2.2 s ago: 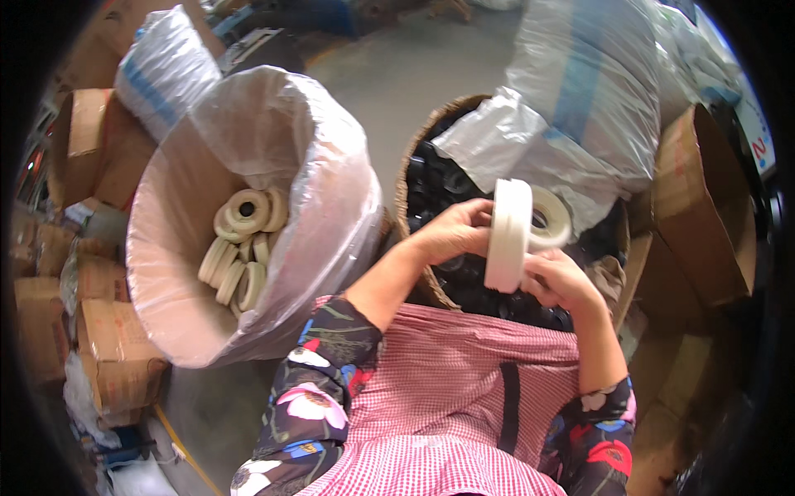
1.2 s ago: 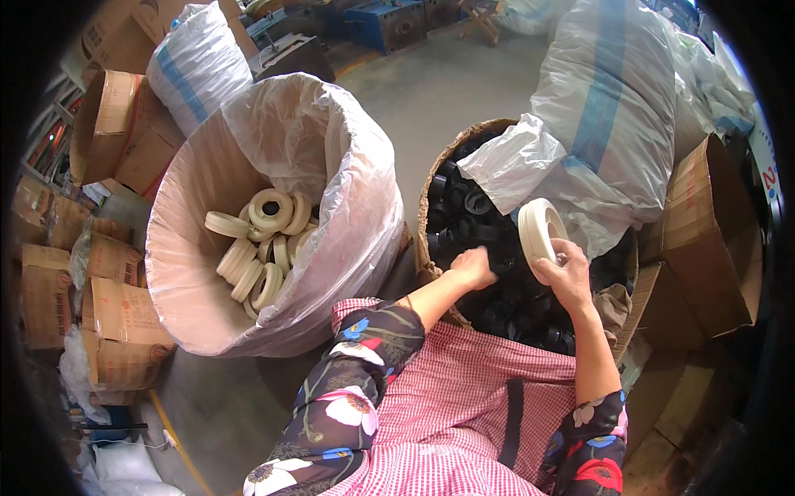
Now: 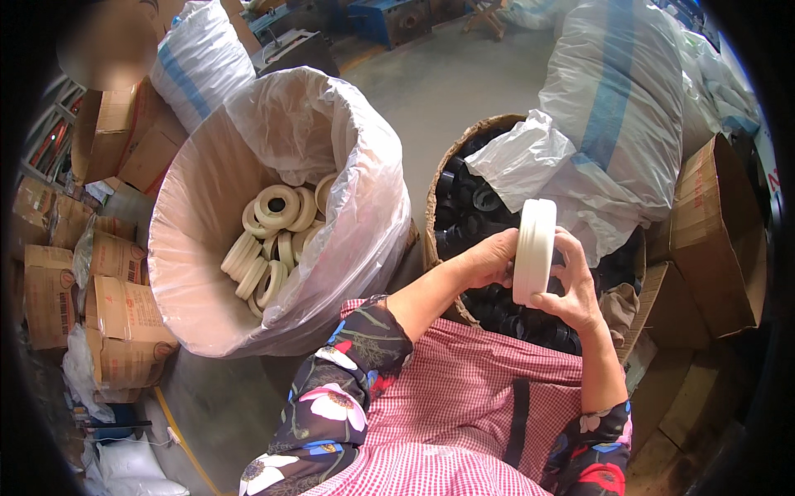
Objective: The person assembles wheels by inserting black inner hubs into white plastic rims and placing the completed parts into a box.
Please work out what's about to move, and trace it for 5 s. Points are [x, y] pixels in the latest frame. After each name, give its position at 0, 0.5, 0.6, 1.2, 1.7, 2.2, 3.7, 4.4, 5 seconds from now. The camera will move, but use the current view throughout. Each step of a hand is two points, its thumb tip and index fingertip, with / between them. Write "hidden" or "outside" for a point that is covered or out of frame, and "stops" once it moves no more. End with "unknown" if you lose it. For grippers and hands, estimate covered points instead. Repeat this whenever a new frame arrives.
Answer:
white plastic wheel rim: [534, 252] [540, 262] [543, 261] [534, 253] [529, 252] [192, 191] [261, 284] stops
black inner hub: [522, 238] [530, 246] [530, 246] [523, 236] [518, 237] [200, 201] [275, 288] hidden hidden
left hand: [535, 225]/[545, 238] [545, 256]/[536, 237] [545, 254]/[534, 236] [540, 241]/[529, 232] [535, 241]/[524, 228] [453, 180]/[471, 186] [544, 320]/[538, 305] [533, 332]/[530, 311] [602, 298]/[593, 265]
right hand: [537, 297]/[552, 234] [550, 252]/[533, 265] [551, 255]/[543, 260] [556, 241]/[541, 248] [546, 251]/[530, 265] [523, 255]/[517, 267] [609, 342]/[610, 344] [604, 333]/[604, 335] [607, 342]/[625, 315]

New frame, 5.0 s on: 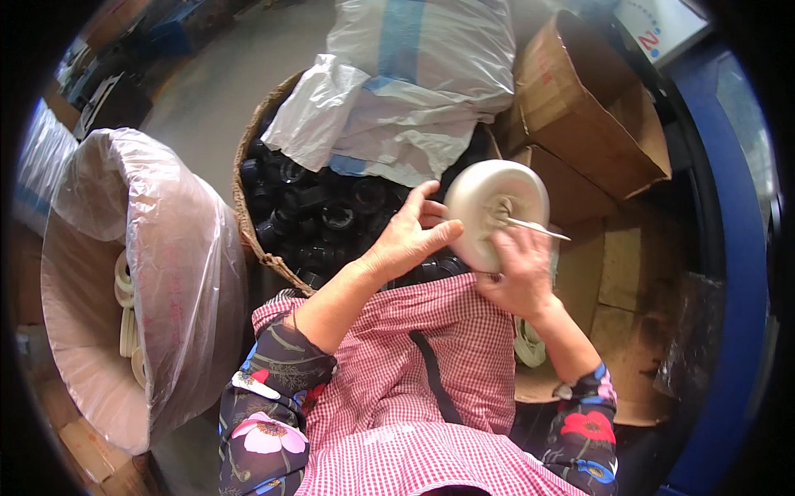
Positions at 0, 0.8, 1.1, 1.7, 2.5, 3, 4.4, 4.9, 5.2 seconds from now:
white plastic wheel rim: [497, 215] [503, 279] [495, 279] [557, 290] [452, 152] [418, 148] [463, 167] stops
white plastic wheel rim: hidden hidden hidden hidden hidden hidden [542, 295] [554, 323] [539, 314]
left hand: [456, 226]/[436, 192] [491, 197]/[519, 232] [491, 244]/[497, 234] [453, 240]/[479, 252] [403, 214]/[391, 208] [370, 160]/[359, 144] [541, 293]/[527, 257] [556, 317]/[541, 307] [547, 320]/[533, 297]
right hand: [489, 268]/[496, 232] [510, 330]/[495, 278] [510, 327]/[529, 270] [553, 312]/[478, 260] [492, 270]/[499, 266] [490, 254]/[497, 253] [535, 330]/[555, 297] [533, 361]/[571, 331] [513, 350]/[545, 319]

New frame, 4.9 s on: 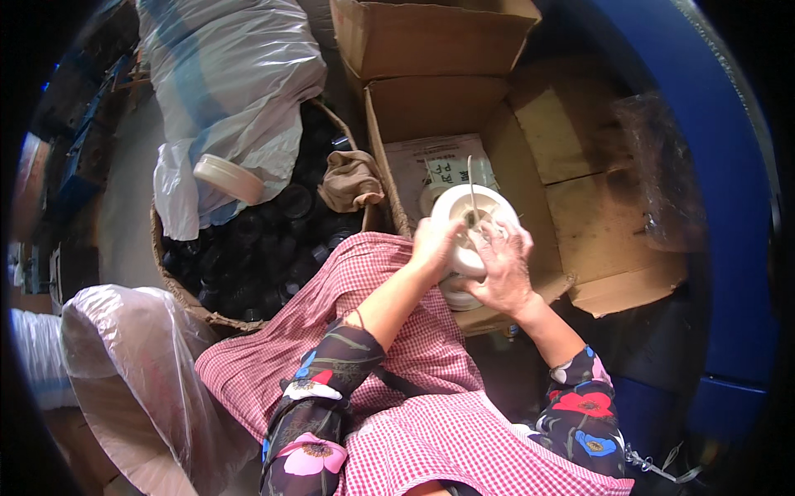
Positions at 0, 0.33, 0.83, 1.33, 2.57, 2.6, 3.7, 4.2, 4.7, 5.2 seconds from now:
white plastic wheel rim: [473, 227] [458, 226] [473, 216] [475, 211] [267, 163] [267, 166] [291, 180] stops
white plastic wheel rim: hidden hidden hidden hidden hidden hidden [483, 227] [465, 213] [476, 155] [236, 175]
left hand: [459, 223]/[447, 220] [457, 230]/[435, 215] [464, 210]/[445, 206] [447, 199]/[459, 205] [403, 167]/[410, 177] [404, 167]/[411, 177] [475, 207]/[454, 188] [464, 191]/[438, 189] [406, 171]/[404, 184] [421, 169]/[416, 175]
right hand: [461, 277]/[479, 228] [443, 276]/[455, 230] [459, 263]/[468, 215] [518, 193]/[487, 192] [455, 218]/[462, 204] [453, 217]/[459, 203] [487, 174]/[498, 178] [456, 261]/[465, 213] [454, 205]/[466, 152] [437, 256]/[439, 253]

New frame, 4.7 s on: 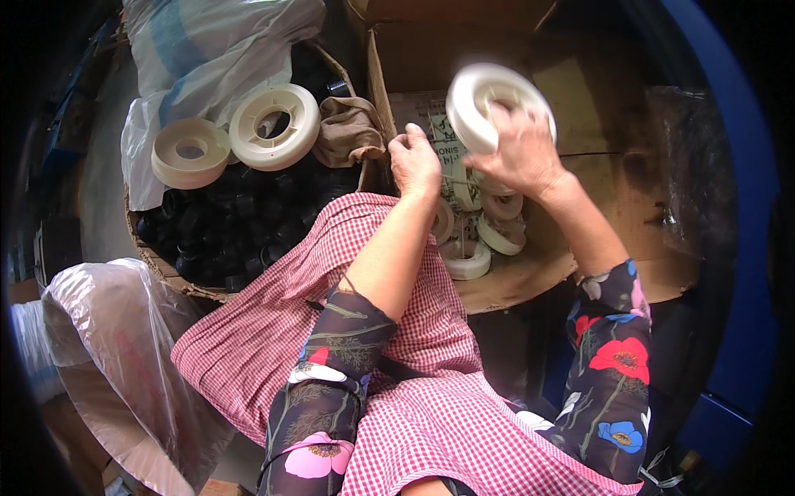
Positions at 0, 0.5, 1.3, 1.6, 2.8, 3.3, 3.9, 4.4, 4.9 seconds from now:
white plastic wheel rim: [499, 112] [187, 144] stops
white plastic wheel rim: hidden hidden [483, 190] [462, 160] [230, 99] stops
white plastic wheel rim: hidden hidden hidden hidden hidden [488, 170] [469, 187] [475, 153] [487, 158]
left hand: [409, 124]/[405, 138] [427, 122]/[419, 129] [495, 178]/[474, 151] [448, 134]/[435, 146] [434, 123]/[417, 134] [469, 147]/[443, 154] [475, 167]/[444, 153] [451, 138]/[441, 143] [461, 145]/[464, 152]
right hand: [465, 166]/[483, 108] [434, 218]/[435, 214] [519, 145]/[511, 141] [473, 208]/[500, 160] [458, 193]/[467, 191] [532, 165]/[516, 158] [452, 231]/[468, 191] [509, 187]/[533, 141] [542, 141]/[512, 133]

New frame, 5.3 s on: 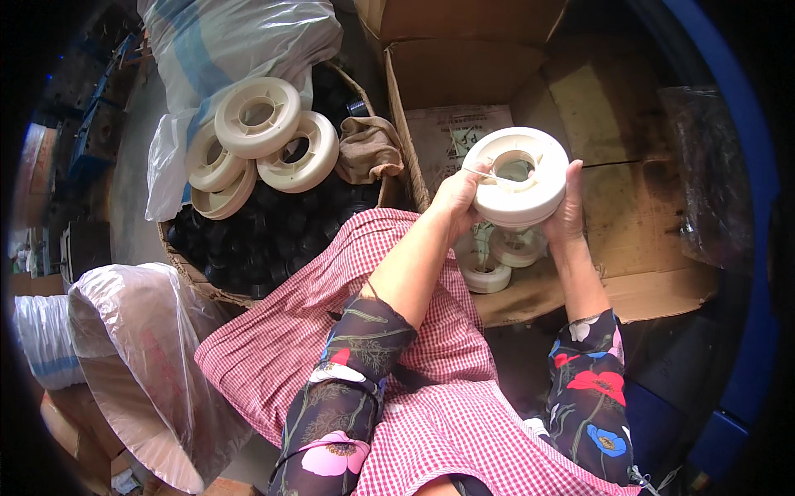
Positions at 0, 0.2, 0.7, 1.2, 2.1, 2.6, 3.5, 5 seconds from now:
white plastic wheel rim: [515, 176] [501, 158] [308, 179] [320, 181] stops
white plastic wheel rim: [517, 246] [517, 246] [512, 246] [517, 204] [502, 201] [302, 75] [235, 107] [235, 107]
white plastic wheel rim: [521, 212] [521, 212] [521, 212] hidden hidden [513, 216] [494, 202] [528, 202]
left hand: [488, 162]/[495, 169] [472, 153]/[469, 155] [295, 164]/[268, 161] [493, 184]/[450, 168] [490, 184]/[461, 185] [267, 86]/[260, 93] [489, 199]/[444, 173] [482, 181]/[489, 179]
right hand: [578, 161]/[537, 149] [562, 157]/[532, 162] [515, 267]/[520, 257] [554, 170]/[540, 168] [475, 246]/[503, 187] [504, 232]/[516, 221] [488, 253]/[494, 222] [526, 207]/[525, 185]

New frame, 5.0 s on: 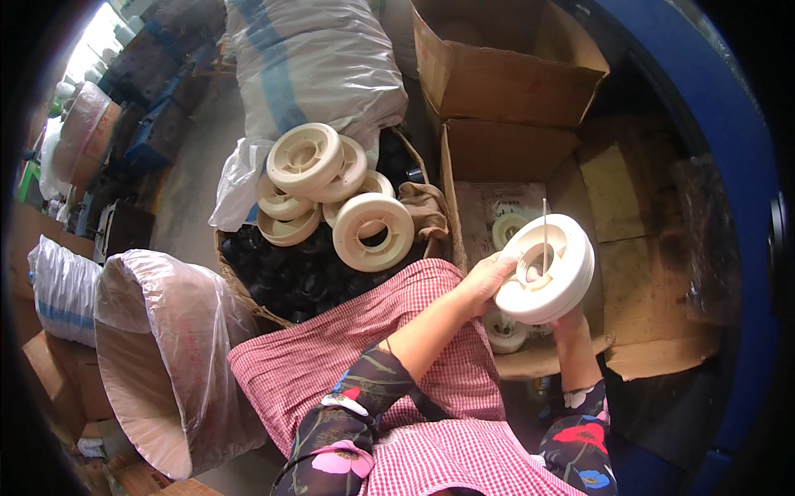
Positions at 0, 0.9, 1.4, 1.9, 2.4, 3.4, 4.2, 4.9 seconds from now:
white plastic wheel rim: [544, 269] [288, 143] [281, 145] stops
white plastic wheel rim: [504, 331] [507, 314] [515, 265] [506, 261] [266, 240] [236, 302] [252, 297] [209, 277]
black inner hub: hidden hidden hidden hidden hidden [261, 284] [234, 273] [211, 263]
left hand: [507, 248]/[513, 247] [356, 177]/[345, 162] [508, 270]/[489, 256] [519, 260]/[490, 234] [367, 272]/[358, 260] [269, 292]/[260, 263] [271, 280]/[289, 259] [193, 290]/[201, 271]
right hand: [541, 272]/[543, 254] [499, 333]/[507, 316] [503, 306]/[519, 272] [515, 283]/[528, 258] [373, 216]/[362, 185] [286, 299]/[273, 259] [306, 297]/[275, 261] [355, 211]/[357, 192]

